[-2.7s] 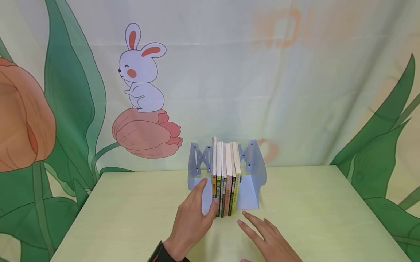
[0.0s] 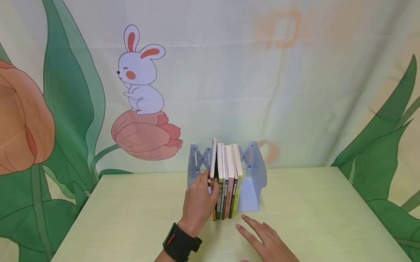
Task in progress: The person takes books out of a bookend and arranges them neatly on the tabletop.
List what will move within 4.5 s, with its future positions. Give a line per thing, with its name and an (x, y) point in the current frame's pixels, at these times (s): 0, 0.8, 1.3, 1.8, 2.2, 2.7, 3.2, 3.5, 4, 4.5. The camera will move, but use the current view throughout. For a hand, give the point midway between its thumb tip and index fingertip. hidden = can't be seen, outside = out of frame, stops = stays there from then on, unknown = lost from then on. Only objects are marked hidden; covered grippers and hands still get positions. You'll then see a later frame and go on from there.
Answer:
blue geography book with yellow spine: (213, 179) (214, 179) (213, 178) (214, 176) (213, 174) (213, 173) (213, 171) (213, 169) (213, 167) (213, 164)
left hand: (209, 171) (210, 170) (209, 170) (210, 168) (209, 167) (209, 164) (209, 163) (208, 161) (209, 159) (209, 156)
right hand: (230, 230) (230, 233) (230, 231) (230, 230) (230, 229) (229, 229) (227, 228) (227, 227) (224, 224) (225, 223)

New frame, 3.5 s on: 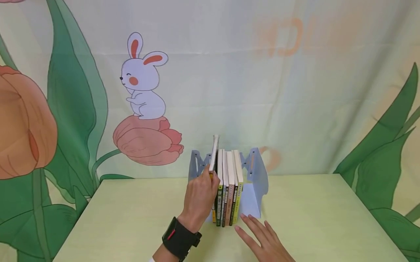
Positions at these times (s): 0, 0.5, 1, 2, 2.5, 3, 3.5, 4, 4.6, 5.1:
blue geography book with yellow spine: (214, 175) (214, 172) (214, 169) (213, 164) (213, 160) (214, 157) (214, 154) (215, 151) (215, 148) (214, 145)
left hand: (209, 166) (210, 165) (210, 162) (209, 156) (209, 152) (209, 149) (210, 147) (210, 143) (209, 138) (208, 135)

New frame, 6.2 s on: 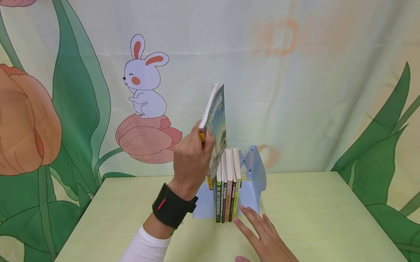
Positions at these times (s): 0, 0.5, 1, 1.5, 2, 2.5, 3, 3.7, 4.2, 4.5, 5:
blue geography book with yellow spine: (214, 134) (213, 132) (211, 132) (212, 140) (216, 157) (217, 178) (221, 197) (222, 208) (224, 215) (225, 217) (225, 218)
left hand: (204, 128) (199, 130) (193, 139) (189, 152) (185, 156) (186, 171) (188, 178) (190, 183) stops
right hand: (227, 226) (230, 220) (236, 212) (241, 209) (243, 207) (243, 209) (245, 203) (246, 197) (247, 195) (246, 196) (249, 199)

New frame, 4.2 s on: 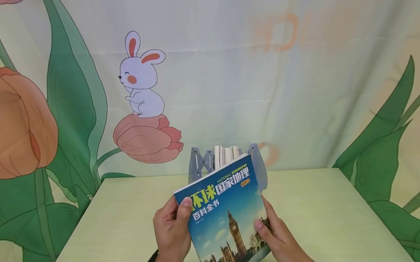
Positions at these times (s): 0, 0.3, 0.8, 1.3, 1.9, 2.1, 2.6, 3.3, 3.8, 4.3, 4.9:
blue geography book with yellow spine: (224, 215) (225, 217) (225, 218) (226, 216) (228, 217) (231, 215) (231, 216) (230, 223) (231, 231) (232, 235) (233, 241)
left hand: (190, 186) (190, 186) (189, 185) (188, 183) (194, 200) (196, 206) (199, 210) (196, 212) (197, 217) (200, 221) (202, 229)
right hand: (247, 194) (247, 196) (249, 199) (253, 198) (255, 201) (257, 201) (255, 202) (249, 206) (248, 213) (250, 220) (251, 227)

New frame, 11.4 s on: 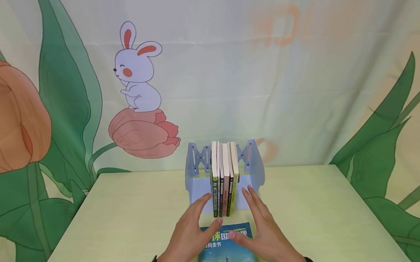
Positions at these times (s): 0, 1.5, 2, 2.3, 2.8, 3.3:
left hand: (212, 196) (211, 173) (211, 172) (211, 171) (213, 168) (211, 166)

